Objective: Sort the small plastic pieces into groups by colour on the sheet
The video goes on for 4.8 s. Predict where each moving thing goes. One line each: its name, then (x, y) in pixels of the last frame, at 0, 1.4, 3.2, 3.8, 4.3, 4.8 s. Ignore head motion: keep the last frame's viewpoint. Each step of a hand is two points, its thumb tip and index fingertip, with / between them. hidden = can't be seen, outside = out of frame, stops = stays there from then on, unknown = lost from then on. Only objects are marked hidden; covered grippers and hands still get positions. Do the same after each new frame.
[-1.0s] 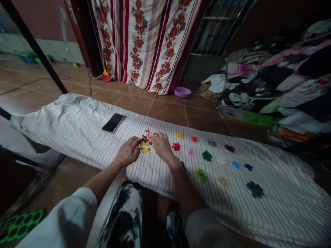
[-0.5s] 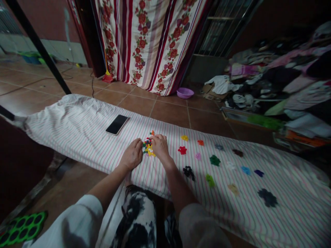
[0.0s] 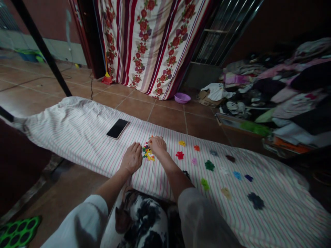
small grey plastic piece: (149, 143) (157, 151) (257, 197) hidden hidden hidden
left hand: (141, 153)/(143, 147) (140, 160)/(136, 150) unknown
right hand: (151, 142)/(149, 144) (160, 156)/(157, 153) (263, 204)/(252, 197) (248, 196)/(241, 191) (246, 198)/(240, 193) (271, 208)/(262, 202)

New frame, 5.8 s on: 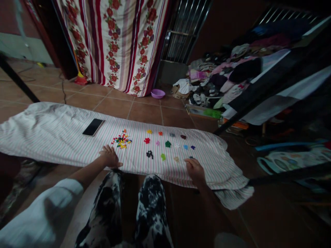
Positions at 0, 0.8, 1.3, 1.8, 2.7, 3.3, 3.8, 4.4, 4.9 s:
small grey plastic piece: hidden hidden hidden (120, 137) (128, 137) (138, 140) (173, 150) (198, 160) (195, 158)
left hand: (124, 164)/(112, 148) (123, 160)/(114, 147) (122, 157)/(114, 147) stops
right hand: (188, 163)/(184, 161) (130, 144)/(126, 144) (121, 137)/(121, 138) (121, 137)/(121, 138) (128, 135)/(129, 138) (138, 140)/(139, 139) (173, 151)/(173, 151) (199, 161)/(198, 160) (196, 160)/(193, 159)

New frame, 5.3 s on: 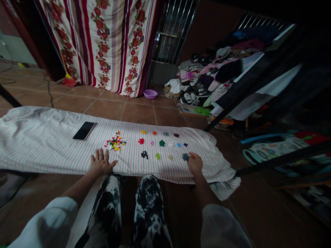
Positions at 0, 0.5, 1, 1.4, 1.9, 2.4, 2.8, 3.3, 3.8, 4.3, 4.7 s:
small black plastic piece: hidden hidden hidden hidden hidden (117, 136) (136, 138) (143, 153) (144, 153) hidden hidden
left hand: (116, 160)/(106, 150) (111, 156)/(105, 149) (106, 148)/(101, 142) (104, 149)/(102, 143) stops
right hand: (191, 156)/(188, 154) (164, 149)/(160, 146) (136, 148)/(132, 147) (119, 140)/(115, 140) (116, 139)/(114, 141) (118, 137)/(118, 136) (136, 139)/(137, 139) (145, 153)/(144, 154) (146, 156)/(143, 151) (143, 152)/(141, 147) (146, 148)/(144, 144)

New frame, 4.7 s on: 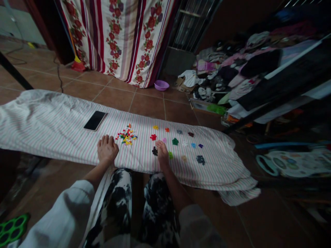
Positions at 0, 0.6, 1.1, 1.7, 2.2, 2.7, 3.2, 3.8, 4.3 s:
small black plastic piece: hidden hidden hidden hidden hidden (129, 131) (148, 137) (157, 150) (156, 149)
right hand: (159, 146)/(157, 141) (157, 143)/(156, 137) (135, 139)/(129, 138) (134, 135)/(129, 135) (130, 134)/(128, 135) (129, 134)/(128, 133) (147, 138)/(148, 137) (160, 151)/(156, 149) (158, 151)/(155, 147)

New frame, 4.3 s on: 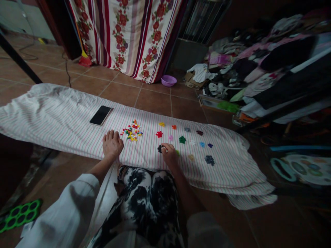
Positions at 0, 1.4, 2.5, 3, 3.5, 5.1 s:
small dark grey plastic piece: hidden hidden hidden (132, 128) (137, 131) (164, 150)
right hand: (164, 148)/(161, 145) (136, 132)/(130, 132) (131, 128)/(129, 129) (133, 128)/(131, 128) (139, 133)/(137, 132) (166, 153)/(163, 151)

